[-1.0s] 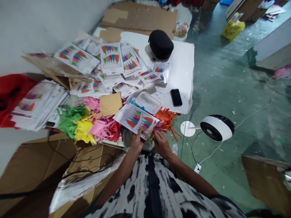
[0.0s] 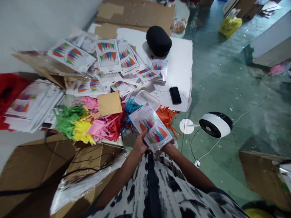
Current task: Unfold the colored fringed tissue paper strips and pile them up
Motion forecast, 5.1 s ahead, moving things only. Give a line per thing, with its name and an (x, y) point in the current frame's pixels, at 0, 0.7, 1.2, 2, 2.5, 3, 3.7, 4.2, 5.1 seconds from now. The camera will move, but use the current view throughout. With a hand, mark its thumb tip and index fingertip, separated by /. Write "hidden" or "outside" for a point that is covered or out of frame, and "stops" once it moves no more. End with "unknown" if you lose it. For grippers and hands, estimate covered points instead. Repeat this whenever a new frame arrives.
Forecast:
clear packet with printed tassel garland card: (151, 128) (152, 117) (151, 134) (132, 137) (131, 139) (132, 140) (131, 144) (130, 146) (129, 151)
right hand: (147, 137)/(147, 131) (168, 126)/(167, 125) (165, 135)/(163, 122) (143, 138)/(153, 127) (147, 135)/(157, 123) unknown

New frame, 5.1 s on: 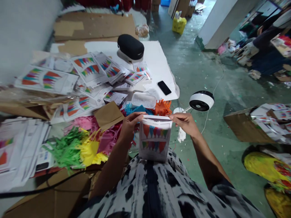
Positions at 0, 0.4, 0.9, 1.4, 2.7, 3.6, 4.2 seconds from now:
clear packet with printed tassel garland card: (155, 138) (155, 139) (154, 140) (151, 140) (151, 140) (151, 137) (151, 133)
left hand: (144, 116)/(144, 112) (142, 116)/(144, 115) (144, 114)/(143, 118) (147, 117)/(143, 121) (154, 118)/(155, 117) (149, 117)/(150, 112) (145, 115)/(147, 114)
right hand: (170, 118)/(167, 118) (171, 118)/(168, 117) (165, 118)/(162, 120) (161, 124)/(161, 113) (160, 121)/(157, 112) (163, 117)/(158, 112) (156, 115)/(155, 113)

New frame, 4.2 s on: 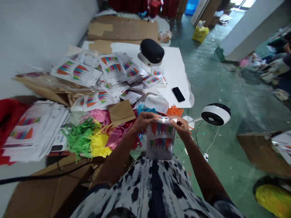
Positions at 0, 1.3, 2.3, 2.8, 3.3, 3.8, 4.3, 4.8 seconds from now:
clear packet with printed tassel garland card: (161, 138) (160, 134) (160, 134) (160, 134) (160, 134) (160, 134) (162, 132) (160, 131)
brown cardboard sheet: (122, 113) (132, 118) (158, 130) (153, 138) (149, 139) (148, 130) (124, 119) (125, 118)
left hand: (159, 119)/(160, 118) (124, 112)/(121, 110) (163, 115)/(162, 115) (162, 120)/(161, 121) (163, 120)/(159, 124) (152, 110)/(151, 113) (148, 115)/(147, 114) (159, 123)/(154, 115)
right hand: (169, 121)/(168, 119) (149, 121)/(148, 116) (169, 119)/(170, 115) (167, 122)/(162, 119) (166, 123)/(163, 122) (168, 126)/(167, 125) (171, 124)/(171, 126) (170, 127)/(170, 128)

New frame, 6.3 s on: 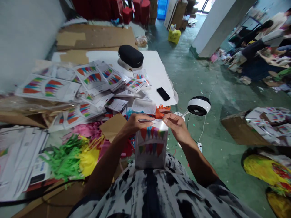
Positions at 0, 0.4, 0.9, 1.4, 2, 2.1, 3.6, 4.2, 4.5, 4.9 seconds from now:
clear packet with printed tassel garland card: (151, 144) (151, 145) (151, 145) (152, 145) (152, 145) (152, 145) (136, 75) stops
left hand: (153, 124)/(154, 120) (156, 126)/(155, 122) (154, 125)/(154, 122) (156, 125)/(156, 122) (157, 123)/(156, 120) (156, 123)/(154, 116) (113, 139)/(114, 137) (155, 129)/(158, 127) (161, 125)/(163, 124) (158, 115)/(158, 115)
right hand: (164, 119)/(163, 121) (161, 113)/(160, 114) (160, 122)/(159, 123) (158, 120)/(158, 121) (157, 121)/(157, 120) (157, 122)/(159, 114) unknown

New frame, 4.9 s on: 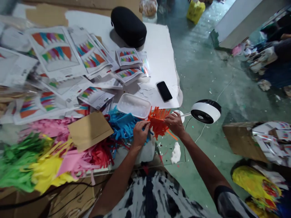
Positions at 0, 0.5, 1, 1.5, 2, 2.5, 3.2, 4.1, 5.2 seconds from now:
orange fringed tissue strip: (158, 124) (161, 123) (172, 123) (188, 154) (164, 144) (151, 154) (155, 155) (150, 156) (150, 155)
left hand: (149, 124)/(151, 123) (159, 121)/(158, 124) (172, 115)/(166, 121) (199, 153)/(188, 158) (154, 142)/(154, 144) (139, 164)/(145, 155) (145, 164)/(153, 157) (141, 171)/(150, 159) (143, 154)/(140, 155)
right hand: (164, 120)/(163, 122) (166, 123)/(163, 117) (182, 120)/(179, 112) (205, 161)/(188, 140) (178, 147)/(177, 150) (158, 163)/(155, 163) unknown

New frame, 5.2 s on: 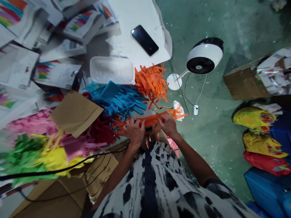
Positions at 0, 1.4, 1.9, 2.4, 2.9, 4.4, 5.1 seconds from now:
left hand: (144, 121)/(142, 123) (149, 131)/(154, 124) (152, 131)/(156, 124) (149, 134)/(151, 129) (144, 126)/(142, 127) (140, 135)/(146, 129) (151, 127)/(152, 125)
right hand: (159, 118)/(160, 121) (162, 125)/(157, 121) (160, 128)/(155, 124) (161, 128)/(156, 127) (158, 123)/(160, 124) (160, 128)/(156, 124) (158, 123)/(157, 124)

